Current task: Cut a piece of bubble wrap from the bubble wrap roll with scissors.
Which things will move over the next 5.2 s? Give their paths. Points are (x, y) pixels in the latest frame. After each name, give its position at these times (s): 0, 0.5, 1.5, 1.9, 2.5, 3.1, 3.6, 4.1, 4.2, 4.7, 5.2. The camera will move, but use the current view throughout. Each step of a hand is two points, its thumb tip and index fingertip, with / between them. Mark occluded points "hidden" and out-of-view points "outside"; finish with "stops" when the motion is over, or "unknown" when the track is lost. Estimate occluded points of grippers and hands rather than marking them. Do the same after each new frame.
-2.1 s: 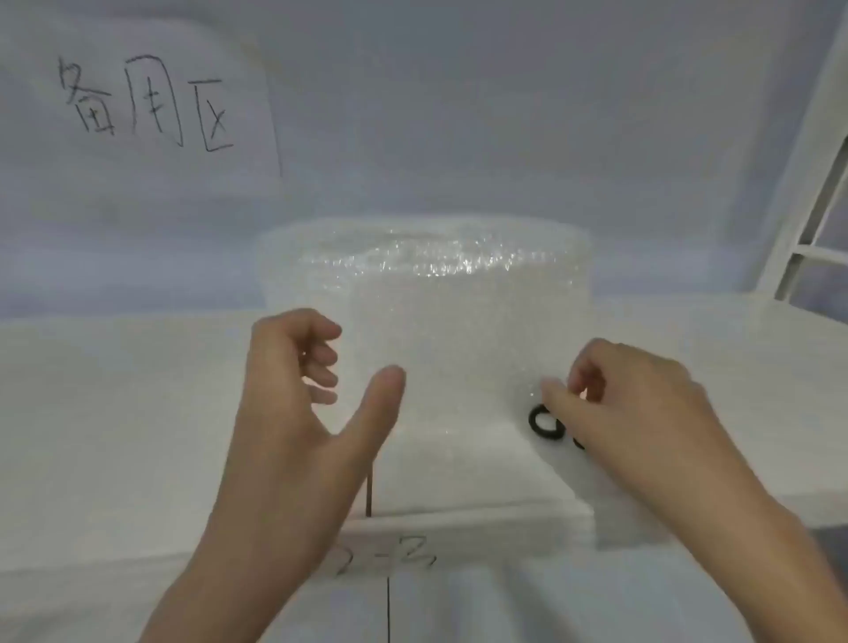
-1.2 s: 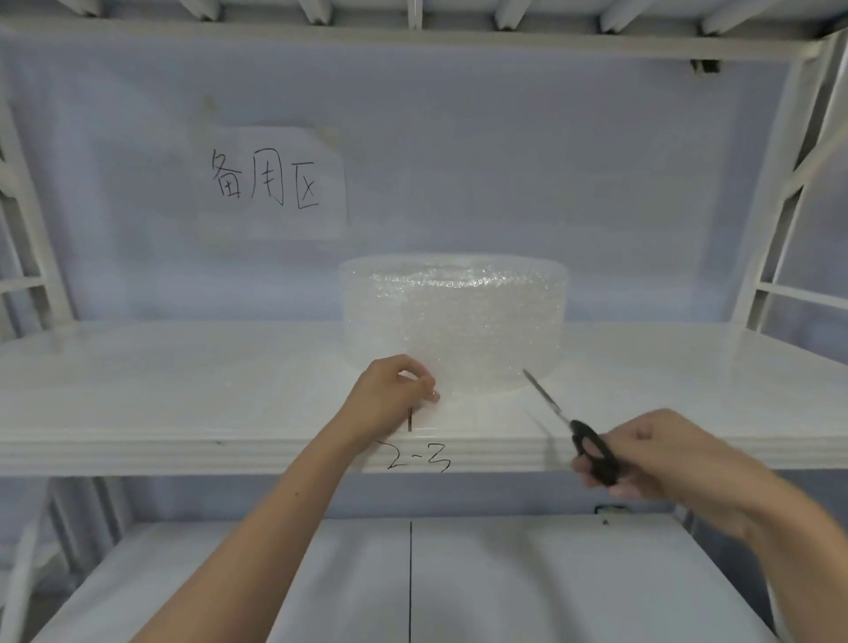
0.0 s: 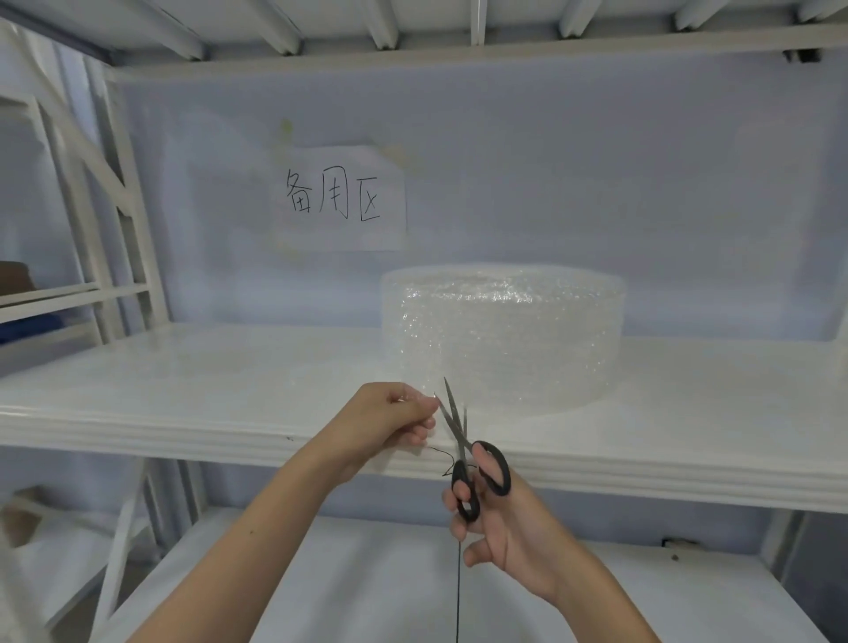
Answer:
black-handled scissors: (466, 451) (460, 444) (462, 427) (459, 408) (454, 395) (452, 396) (448, 379) (447, 371) (447, 369) (473, 351) (616, 411)
small piece of bubble wrap: hidden (421, 410) (422, 404) (422, 403) (416, 387) (413, 383) (415, 383) (419, 382) (419, 383) (388, 368) (443, 380)
left hand: (436, 403)/(433, 413) (439, 413)/(438, 421) (439, 388)/(440, 402) (443, 391)/(442, 404) (437, 367)/(444, 395) (426, 359)/(428, 375) (427, 363)/(428, 380) (430, 375)/(431, 391) (427, 378)/(430, 393) (389, 356)/(396, 373) (450, 368)/(456, 383)
right hand: (465, 451)/(462, 500) (450, 451)/(456, 490) (444, 437)/(460, 478) (447, 415)/(459, 461) (441, 405)/(447, 446) (440, 406)/(448, 445) (437, 388)/(443, 430) (435, 372)/(446, 417) (434, 372)/(451, 418) (456, 376)/(444, 396) (615, 411)/(616, 434)

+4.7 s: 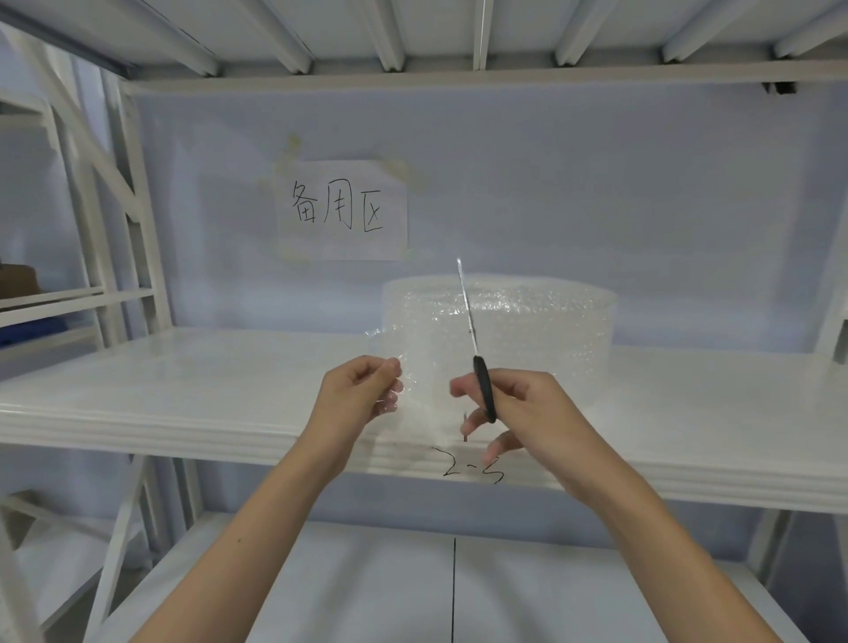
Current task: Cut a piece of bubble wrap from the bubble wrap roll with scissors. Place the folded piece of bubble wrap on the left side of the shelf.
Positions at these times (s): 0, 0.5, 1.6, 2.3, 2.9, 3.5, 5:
black-handled scissors: (477, 355) (608, 415) (615, 416) (615, 416) (615, 416) (615, 416) (593, 413)
small piece of bubble wrap: (395, 371) (449, 384) (390, 402) (384, 404) (392, 410) (310, 381) (270, 397)
left hand: (396, 361)/(402, 376) (453, 373)/(459, 386) (387, 380)/(398, 372) (386, 363)/(403, 365) (390, 381)/(399, 367) (302, 388)/(300, 378) (465, 373)/(456, 375)
right hand: (462, 378)/(449, 398) (607, 415)/(608, 436) (405, 372)/(398, 370) (415, 377)/(400, 361) (423, 380)/(403, 367) (330, 357)/(326, 350) (602, 386)/(629, 415)

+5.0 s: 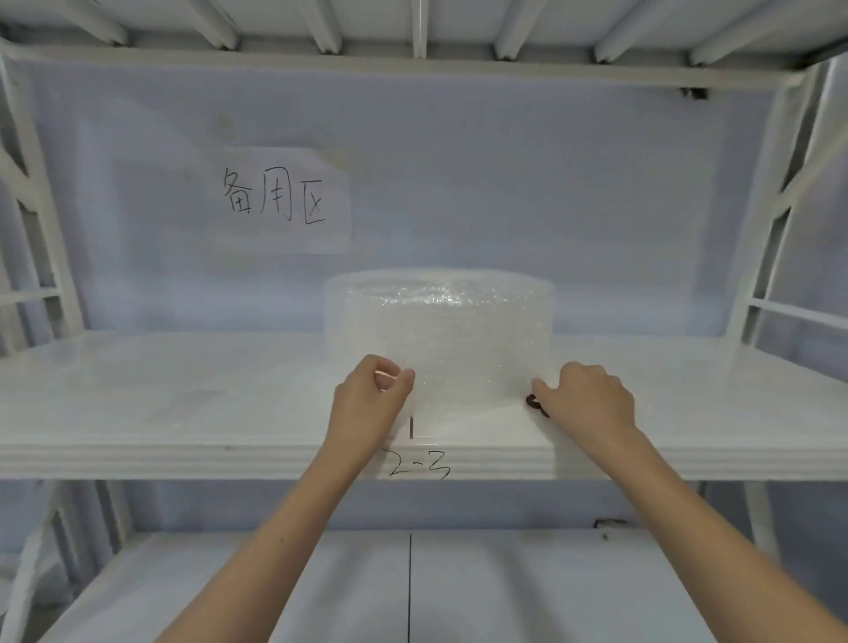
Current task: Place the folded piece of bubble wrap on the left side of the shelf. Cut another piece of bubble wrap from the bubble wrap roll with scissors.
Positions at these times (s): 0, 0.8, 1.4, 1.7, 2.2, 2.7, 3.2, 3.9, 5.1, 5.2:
black-handled scissors: (535, 402) (597, 391) (467, 510) (460, 491) (459, 458) (455, 454) (446, 451) (441, 439) (444, 410) (443, 409)
left hand: (410, 368)/(402, 371) (398, 391)/(402, 396) (403, 405)/(409, 414) (409, 398)/(413, 410) (411, 408)/(413, 416) (411, 411)/(412, 420) (418, 399)/(419, 412) (416, 409)/(415, 420) (427, 391)/(428, 405) (425, 396)/(426, 408)
right hand: (544, 374)/(569, 402) (595, 400)/(621, 425) (461, 517)/(467, 557) (460, 493)/(454, 544) (465, 460)/(452, 500) (453, 454)/(452, 498) (436, 466)/(440, 499) (430, 441)/(443, 479) (435, 412)/(448, 456) (435, 414)/(446, 455)

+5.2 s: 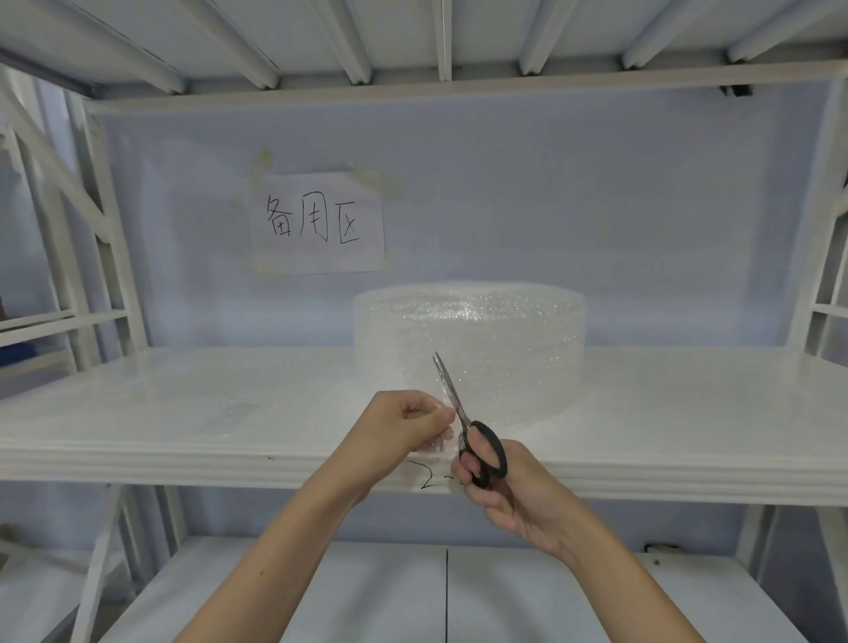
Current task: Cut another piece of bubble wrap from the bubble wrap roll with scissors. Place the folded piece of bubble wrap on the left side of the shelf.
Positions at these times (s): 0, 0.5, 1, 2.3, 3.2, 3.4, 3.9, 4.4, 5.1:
black-handled scissors: (468, 424) (464, 418) (466, 413) (461, 374) (579, 418) stops
small piece of bubble wrap: (432, 416) (420, 398) (421, 393) (392, 396) (407, 391) (393, 389) (357, 428) (342, 435) (346, 425)
left hand: (453, 410)/(453, 423) (441, 376)/(446, 407) (437, 384)/(441, 394) (402, 389)/(406, 394) (413, 382)/(419, 391) (401, 383)/(408, 390) (347, 385)/(355, 364) (318, 388)/(330, 366) (326, 396)/(338, 381)
right hand: (461, 429)/(473, 470) (456, 424)/(468, 463) (460, 416)/(472, 458) (444, 385)/(431, 418) (603, 412)/(612, 419) (545, 375)/(556, 389) (367, 404)/(363, 405) (339, 408)/(336, 409) (342, 400)/(339, 399)

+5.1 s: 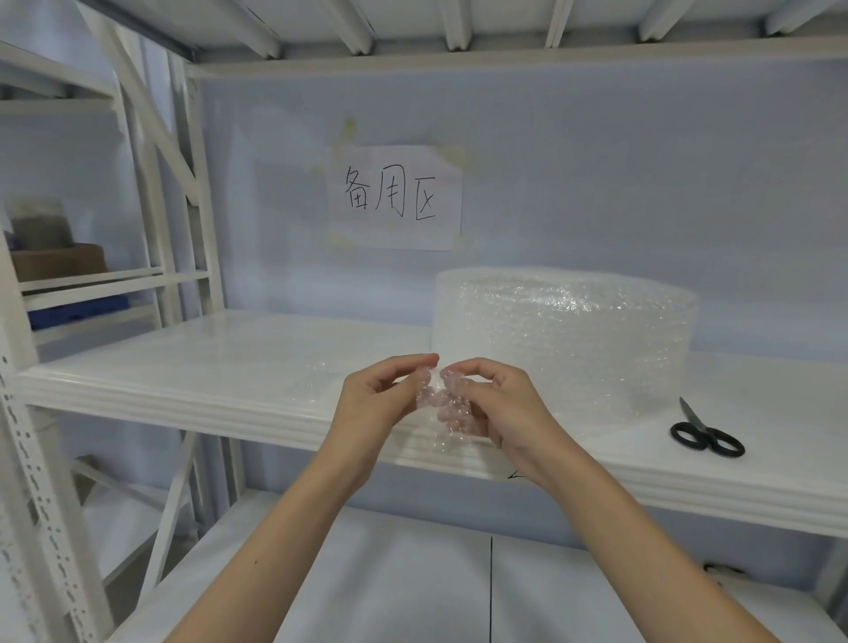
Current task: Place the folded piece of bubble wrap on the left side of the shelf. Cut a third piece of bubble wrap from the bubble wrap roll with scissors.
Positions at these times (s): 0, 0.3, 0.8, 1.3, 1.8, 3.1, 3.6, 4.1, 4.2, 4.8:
black-handled scissors: (704, 432) (704, 432) (704, 432) (704, 432) (704, 432) (704, 432) (688, 429) (725, 438) (749, 425) (658, 522)
small piece of bubble wrap: (445, 406) (441, 411) (449, 410) (446, 410) (427, 392) (348, 389) stops
left hand: (425, 374)/(438, 360) (427, 374)/(439, 360) (428, 384)/(451, 371) (428, 385)/(453, 380) (406, 401)/(412, 410) (348, 386)/(359, 392) (533, 387)/(525, 393) (573, 408)/(575, 413) (568, 408)/(575, 418) (566, 425)/(571, 436)
right hand: (442, 380)/(438, 378) (450, 382)/(445, 371) (459, 382)/(455, 372) (458, 377)/(454, 376) (440, 369)/(441, 360) (413, 365)/(403, 379) (694, 414)/(730, 441) (729, 440)/(780, 450) (748, 423)/(798, 468) (644, 549)/(637, 565)

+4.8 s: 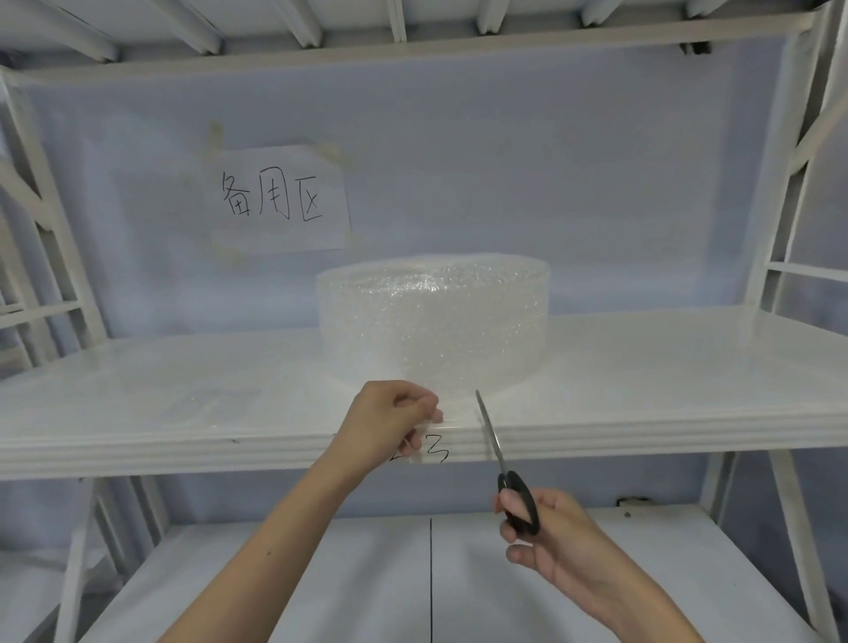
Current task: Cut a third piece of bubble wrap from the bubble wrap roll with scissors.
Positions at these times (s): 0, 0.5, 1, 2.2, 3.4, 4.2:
black-handled scissors: (505, 472) (448, 478) (417, 451) (404, 442) (397, 423) (405, 420)
small piece of bubble wrap: hidden hidden (375, 426) (363, 421) (366, 408) (372, 401)
left hand: (430, 400)/(437, 410) (402, 401)/(408, 414) (379, 406)/(384, 416) (368, 416)/(374, 424) (382, 398)/(386, 408) (383, 370)/(385, 383)
right hand: (491, 498)/(492, 513) (445, 481)/(448, 531) (413, 457)/(422, 492) (398, 454)/(414, 490) (388, 431)/(402, 468) (398, 432)/(407, 468)

